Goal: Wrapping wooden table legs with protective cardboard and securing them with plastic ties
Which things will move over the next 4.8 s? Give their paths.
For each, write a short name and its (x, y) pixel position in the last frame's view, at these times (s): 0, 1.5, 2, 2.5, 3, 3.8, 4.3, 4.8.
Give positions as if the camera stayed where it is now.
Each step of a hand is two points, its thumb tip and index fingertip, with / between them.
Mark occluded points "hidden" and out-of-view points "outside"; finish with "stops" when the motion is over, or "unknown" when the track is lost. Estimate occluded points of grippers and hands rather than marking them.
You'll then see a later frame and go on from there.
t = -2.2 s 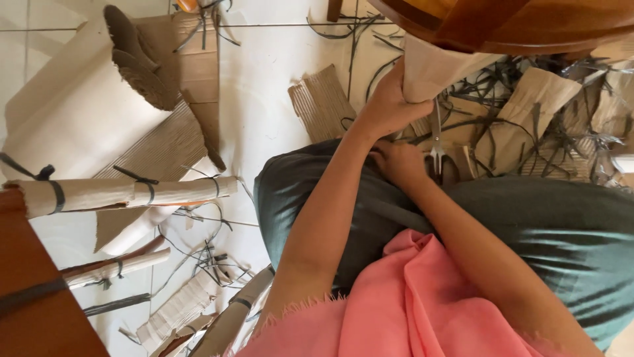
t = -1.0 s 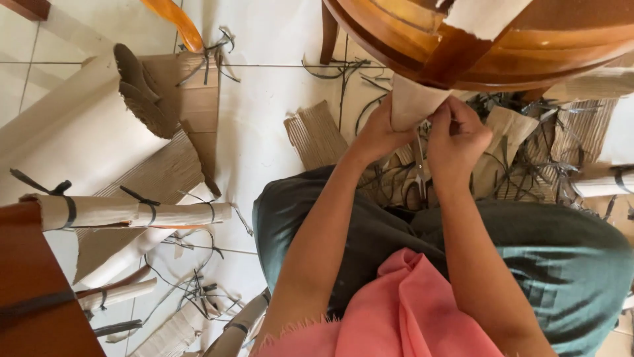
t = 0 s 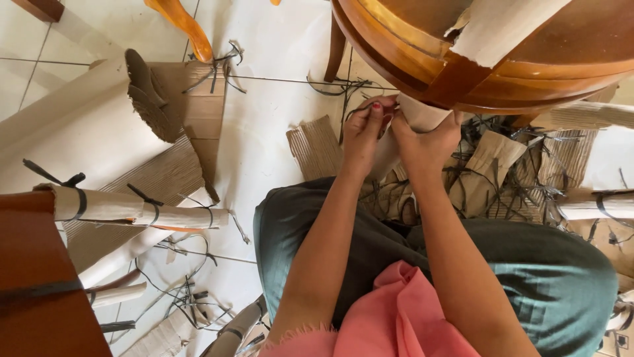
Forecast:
black plastic tie: (390, 110) (428, 135) (424, 150) (423, 157) (417, 142) (421, 142) (411, 137) (415, 137)
cardboard leg wrap: (414, 121) (393, 130) stops
left hand: (380, 102)/(395, 103) (420, 137)/(426, 131) (418, 144)/(428, 148) (417, 148)/(423, 158) (401, 128)/(405, 131) (411, 138)/(416, 141) (378, 135)/(395, 133) (397, 134)/(412, 139)
right hand: (404, 113)/(439, 88) (453, 146)/(441, 139) (425, 147)/(428, 139) (442, 145)/(447, 137) (439, 148)/(437, 156) (439, 135)/(432, 139) (422, 132)/(418, 141) (421, 132)/(419, 140)

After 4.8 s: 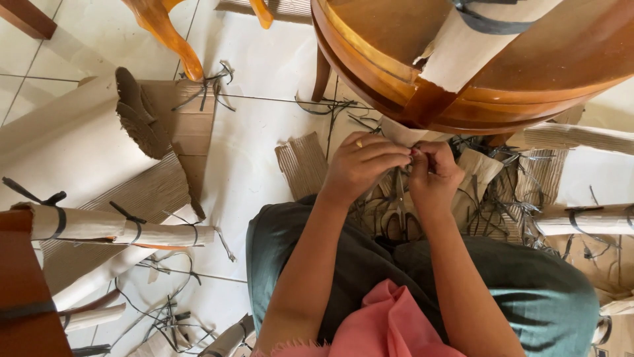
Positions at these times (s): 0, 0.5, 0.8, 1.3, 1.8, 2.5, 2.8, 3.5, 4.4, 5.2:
black plastic tie: (412, 151) (406, 154) (409, 152) (396, 150) (400, 146) (404, 158) (399, 157) (421, 143) stops
black plastic tie: hidden hidden hidden hidden hidden hidden hidden hidden (385, 189) (415, 195)
left hand: (397, 146)/(411, 152) (398, 147)/(406, 146) (403, 155)/(408, 152) (397, 157)/(397, 143) (389, 160)/(398, 143) (398, 160)/(398, 140) (394, 161)/(390, 150) (378, 189)/(371, 172) (373, 189)/(377, 189) (404, 196)/(400, 185)
right hand: (419, 147)/(416, 154) (426, 170)/(417, 177) (420, 163)/(426, 154) (408, 162)/(402, 158) (411, 160)/(403, 156) (416, 167)/(411, 166) (411, 169)/(412, 162) (432, 197)/(442, 186) (392, 201)/(391, 191) (428, 205)/(424, 209)

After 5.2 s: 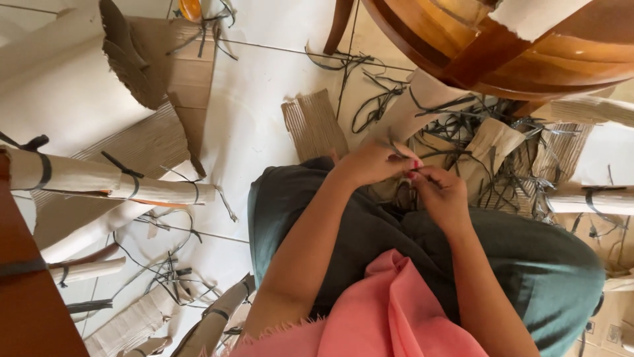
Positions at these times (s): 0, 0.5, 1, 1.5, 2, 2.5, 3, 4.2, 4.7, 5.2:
black plastic tie: (408, 164) (394, 149) (410, 163) (386, 162) (405, 164) (391, 137) (453, 138) (414, 132) (394, 146) (393, 148)
left hand: (397, 165)/(393, 153) (389, 161)/(387, 149) (383, 156)/(383, 143) (384, 163)/(379, 148) (403, 163)/(406, 160) (362, 116)/(364, 116) (363, 118)/(365, 106) (354, 134)/(354, 141) (383, 158)/(386, 157) (389, 139)/(403, 137)
right hand: (422, 174)/(417, 179) (430, 174)/(426, 176) (445, 170)/(453, 157) (392, 174)/(397, 164) (402, 172)/(405, 166) (425, 166)/(419, 163) (462, 138)/(461, 136) (413, 122)/(407, 124) (399, 144)/(396, 139) (393, 158)/(388, 153)

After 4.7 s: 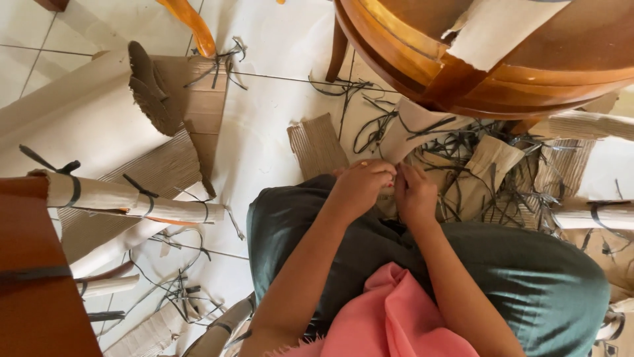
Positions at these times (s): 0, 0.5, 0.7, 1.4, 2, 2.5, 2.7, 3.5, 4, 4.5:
black plastic tie: (396, 171) (395, 173) (390, 177) (379, 150) (392, 163) (395, 164) (392, 163) (387, 167) stops
left hand: (385, 182)/(388, 182) (390, 164)/(404, 163) (388, 161)/(401, 162) (386, 157)/(380, 141) (385, 156)/(384, 143) (390, 160)/(386, 149) (388, 158)/(383, 148) (388, 157)/(386, 154) (384, 154)/(385, 152) (389, 160)/(386, 156)
right hand: (401, 169)/(398, 163) (395, 183)/(390, 178) (397, 178)/(391, 170) (398, 165)/(392, 163) (407, 177)/(406, 174) (404, 170)/(409, 173) (422, 167)/(424, 171) (391, 209)/(385, 209) (429, 183)/(419, 197) (417, 166)/(413, 174)

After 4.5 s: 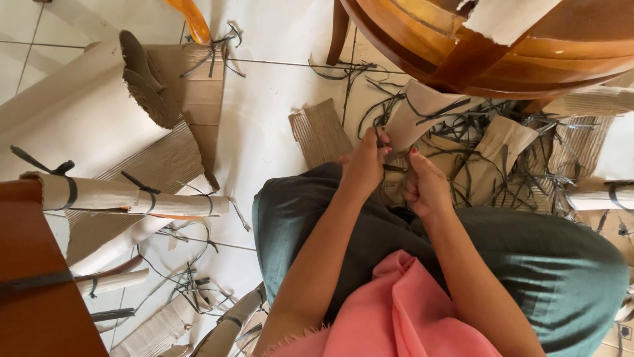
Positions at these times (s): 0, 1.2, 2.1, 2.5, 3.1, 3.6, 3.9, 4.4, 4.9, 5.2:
black plastic tie: (390, 156) (406, 165) (401, 163) (407, 165) (413, 168) (395, 147) (386, 147) (392, 148) (389, 151) (388, 143)
left hand: (387, 147)/(384, 143) (419, 145)/(400, 146) (407, 146)/(399, 143) (399, 151)/(400, 148) (407, 158)/(416, 155) (393, 146)/(378, 174) (388, 143)/(384, 138) (395, 158)/(389, 168) (379, 144)/(380, 147) (377, 125)/(389, 132)
right hand: (416, 153)/(412, 161) (404, 179)/(409, 182) (405, 170)/(396, 172) (423, 168)/(410, 181) (397, 170)/(401, 186) (404, 158)/(402, 159) (405, 156)/(392, 155) (400, 164)/(393, 164) (406, 161)/(405, 158) (395, 168)/(397, 170)

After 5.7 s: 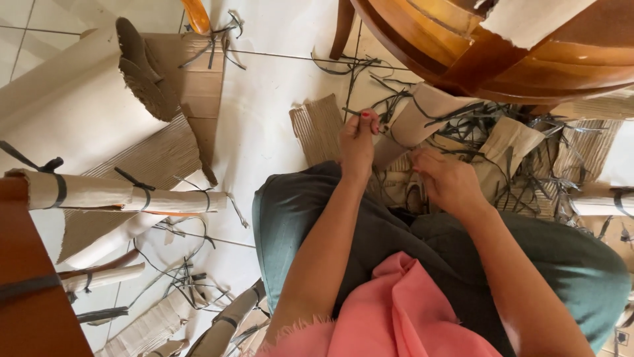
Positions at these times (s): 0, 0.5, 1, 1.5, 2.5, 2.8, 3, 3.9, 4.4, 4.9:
black plastic tie: (393, 139) (405, 140) (405, 138) (406, 143) (396, 129) (397, 135) (396, 138) (399, 138) (396, 143) (394, 147)
left hand: (364, 110)/(380, 120) (396, 140)/(382, 143) (404, 133)/(402, 133) (404, 143)/(411, 144) (398, 132)/(393, 131) (397, 152)/(389, 128) (394, 154)/(384, 122) (396, 148)/(373, 127) (389, 148)/(374, 135) (378, 137)/(364, 129)
right hand: (418, 162)/(413, 167) (419, 153)/(416, 162) (415, 152)/(416, 161) (413, 160)/(411, 161) (410, 146)/(399, 141) (411, 144)/(401, 138) (407, 142)/(403, 144) (405, 150)/(403, 146) (402, 149)/(403, 151) (414, 158)/(414, 157)

